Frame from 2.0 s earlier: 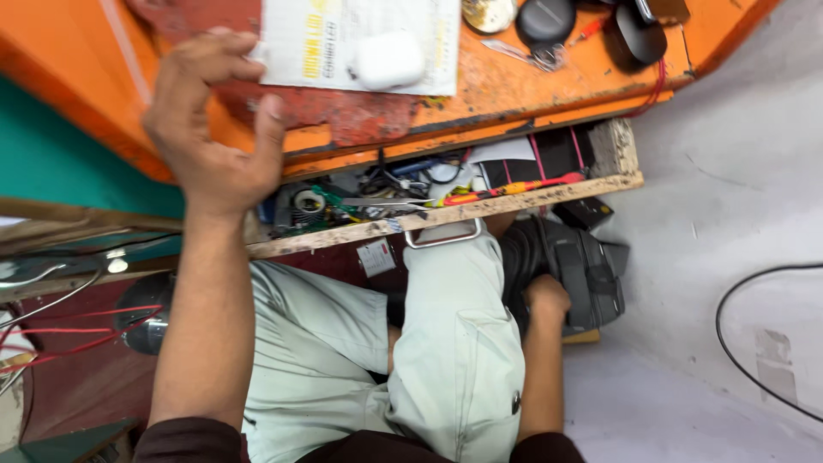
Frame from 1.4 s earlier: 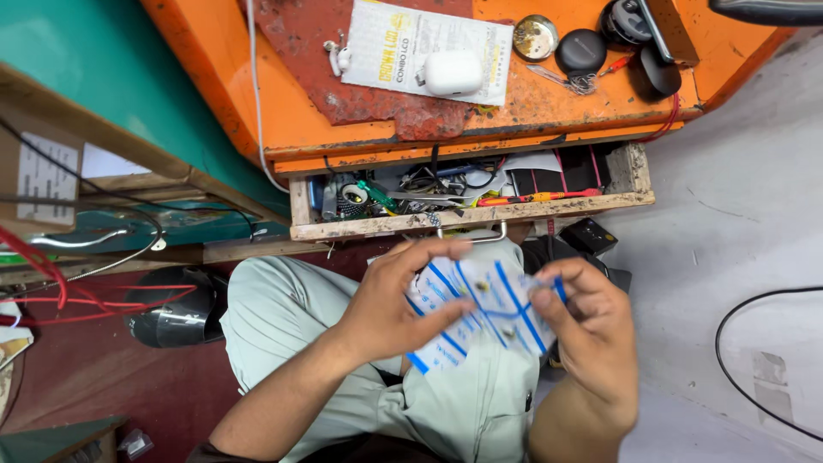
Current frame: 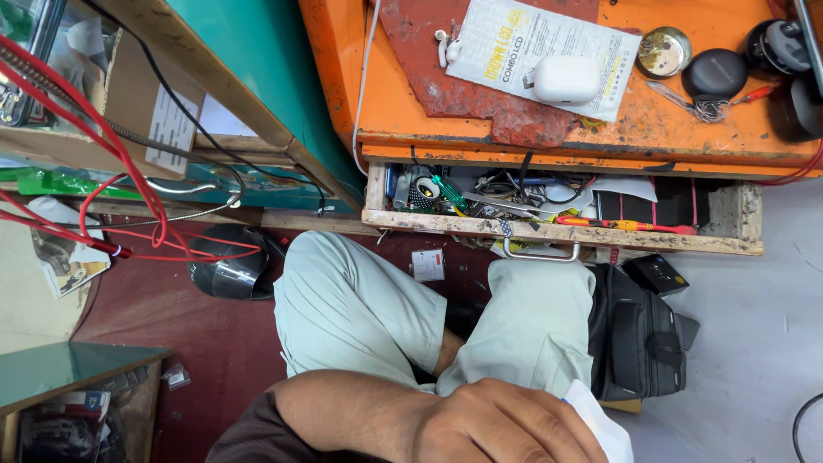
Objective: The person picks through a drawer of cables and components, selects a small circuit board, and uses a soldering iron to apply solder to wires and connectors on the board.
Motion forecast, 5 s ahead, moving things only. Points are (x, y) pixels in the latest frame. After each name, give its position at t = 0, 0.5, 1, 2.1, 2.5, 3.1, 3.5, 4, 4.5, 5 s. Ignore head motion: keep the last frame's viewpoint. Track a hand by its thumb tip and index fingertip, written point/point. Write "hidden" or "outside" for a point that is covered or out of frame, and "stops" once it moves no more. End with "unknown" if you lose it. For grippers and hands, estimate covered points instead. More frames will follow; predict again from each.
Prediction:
blue and white strip of packets: (594, 419) (544, 447) (512, 415) (505, 344) (500, 351) (531, 346) (525, 354) hidden hidden hidden

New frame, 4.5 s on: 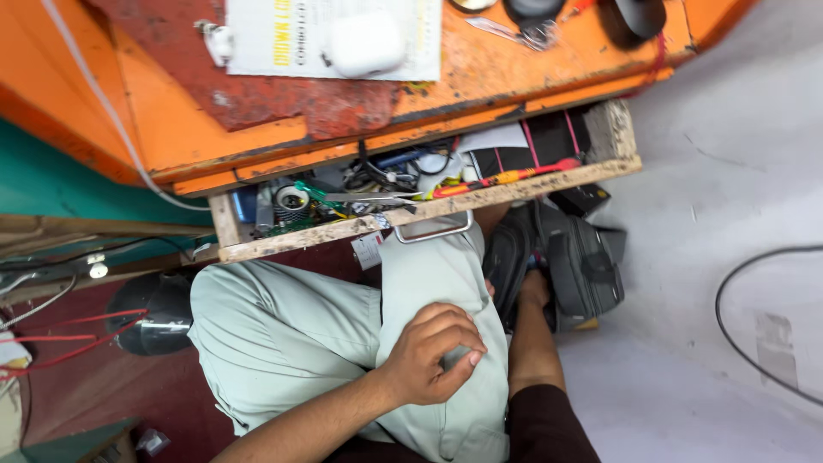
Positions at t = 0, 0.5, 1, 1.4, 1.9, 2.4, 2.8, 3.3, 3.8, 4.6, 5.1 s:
wooden drawer with metal handle: (424, 180) (424, 180) (424, 180) (424, 180) (424, 180) (424, 180) (424, 180) (424, 180) (424, 180) (409, 199) (431, 237)
tiny square yellow component: hidden hidden hidden hidden (423, 211) (443, 139) (460, 74) (455, 76) stops
left hand: (478, 355)/(477, 352) (461, 356)/(463, 353) (438, 289)/(413, 237) (451, 307)/(414, 256) outside/(389, 453) (393, 355)/(397, 332) (392, 336)/(394, 313) (392, 325)/(390, 303) (390, 324)/(386, 301) (336, 282)/(317, 261) (355, 355)/(339, 333)
right hand: (531, 268)/(532, 271) (534, 262)/(525, 277) (552, 240)/(535, 232) (480, 260)/(477, 226) (441, 201)/(425, 167) (435, 178)/(467, 144) (457, 81)/(470, 73) (451, 85)/(472, 80) (486, 83)/(495, 59) (423, 259)/(431, 234) (449, 323)/(459, 305)

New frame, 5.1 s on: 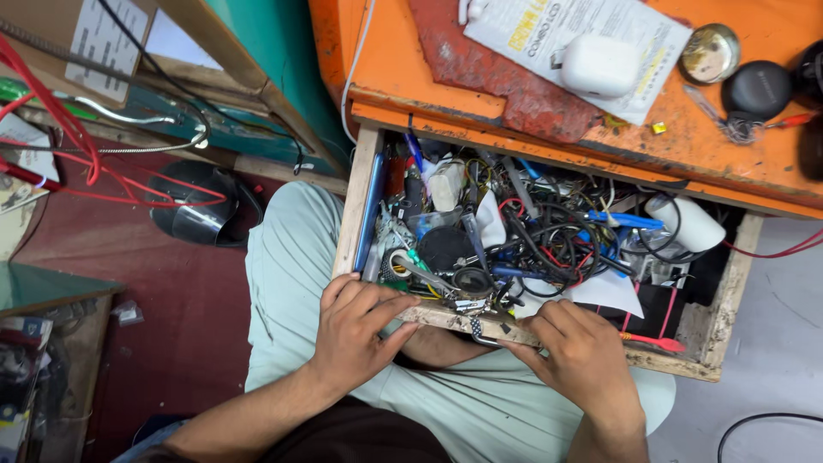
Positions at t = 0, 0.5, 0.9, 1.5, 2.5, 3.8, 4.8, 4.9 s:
left hand: (413, 327)/(412, 300) (453, 244)/(458, 220) (484, 267)/(485, 243) (510, 239)/(502, 218) (503, 209)/(496, 200) (509, 203)/(498, 201) (510, 204)/(502, 199) (511, 201)/(504, 198)
right hand: (509, 342)/(531, 331) (504, 354)/(536, 325) (524, 328)/(552, 319) (529, 321)/(551, 316) (533, 322)/(557, 316) stops

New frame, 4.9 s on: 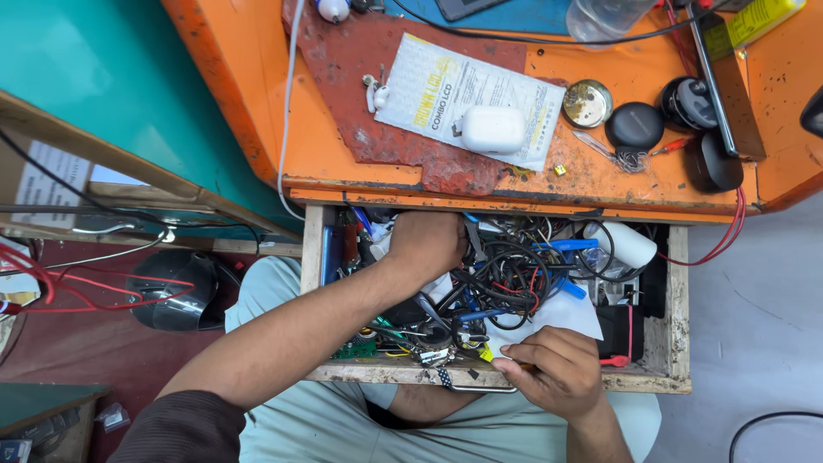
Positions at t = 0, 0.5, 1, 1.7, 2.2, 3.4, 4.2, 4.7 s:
short thin wire: hidden hidden (483, 247) (480, 301) (520, 301) (498, 319) (508, 313) (512, 295)
small yellow battery with leads: hidden hidden hidden hidden hidden hidden (468, 277) (472, 299)
left hand: (460, 242)/(454, 240) (464, 238)/(454, 234) (473, 237)/(469, 239) (470, 304)/(469, 295) (487, 283)/(500, 245) (462, 224)/(453, 227) (476, 262)/(482, 258) (485, 294)/(486, 288)
right hand: (492, 359)/(509, 352) (496, 353)/(512, 350) (507, 326)/(520, 318) (478, 305)/(494, 284) (520, 311)/(523, 303) (499, 325)/(509, 319) (503, 316)/(513, 314) (516, 298)/(526, 286)

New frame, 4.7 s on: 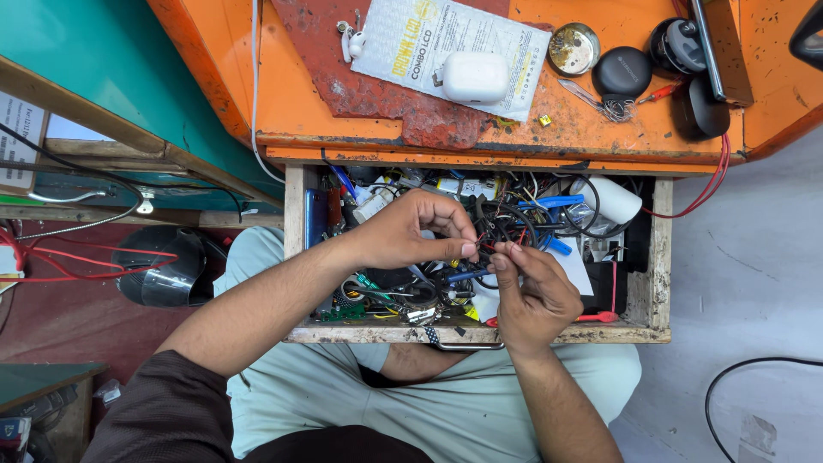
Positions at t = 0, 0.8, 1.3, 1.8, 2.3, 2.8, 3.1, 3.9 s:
wooden drawer with metal handle: (477, 255) (477, 255) (477, 255) (477, 255) (477, 255) (472, 263) (463, 242) (474, 236)
short thin wire: (496, 255) (484, 263) (515, 274) (547, 285) (481, 329) (419, 333) (414, 295) (380, 215)
small yellow battery with leads: (455, 260) (443, 244) (450, 286) (430, 243) (403, 243) (403, 243) (403, 243) hidden
left hand: (469, 254)/(470, 249) (468, 263)/(466, 253) (457, 307)/(455, 301) (433, 264)/(430, 252) (457, 348)/(459, 323) (394, 337)/(385, 334) (395, 296)/(384, 296) (370, 229)/(372, 218)
right hand: (500, 258)/(510, 245) (487, 264)/(497, 259) (489, 295)/(492, 287) (561, 293)/(558, 282) (494, 322)/(500, 316) (436, 329)/(444, 331) (440, 302)/(448, 302) (528, 228)/(504, 219)

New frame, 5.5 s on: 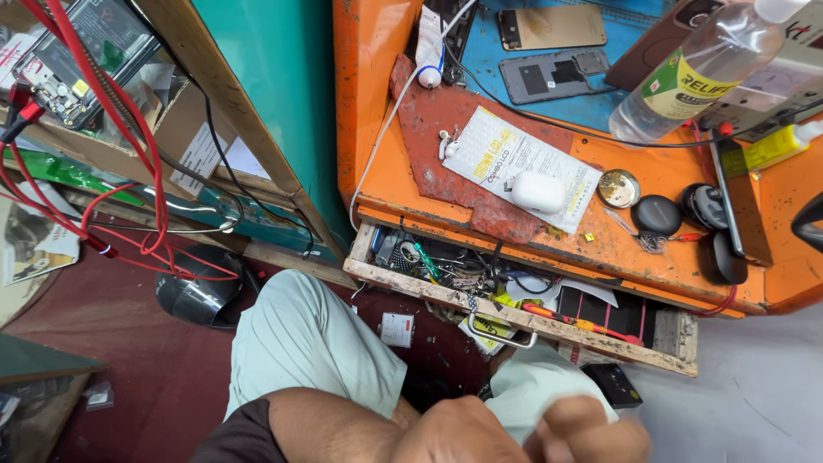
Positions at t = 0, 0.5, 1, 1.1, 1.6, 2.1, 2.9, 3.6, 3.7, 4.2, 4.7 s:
short thin wire: hidden hidden hidden (522, 344) (504, 266) (492, 267) (501, 278) (499, 278) (499, 278) (492, 268) (489, 272)
left hand: outside outside (516, 408)/(522, 399) (511, 363)/(511, 351) (466, 255)/(473, 243) (492, 264)/(491, 256) (495, 286)/(500, 274) (493, 285)/(494, 271) (494, 286)/(496, 273) (488, 268)/(487, 260) (483, 268)/(484, 259)
right hand: (555, 362)/(570, 350) (570, 424)/(582, 404) (552, 364)/(561, 339) (542, 340)/(551, 312) (515, 283)/(523, 258) (495, 279)/(490, 261) (496, 281)/(505, 274) (495, 284)/(500, 279) (494, 282)/(503, 280) (493, 279)/(504, 277) (489, 275)/(493, 265)

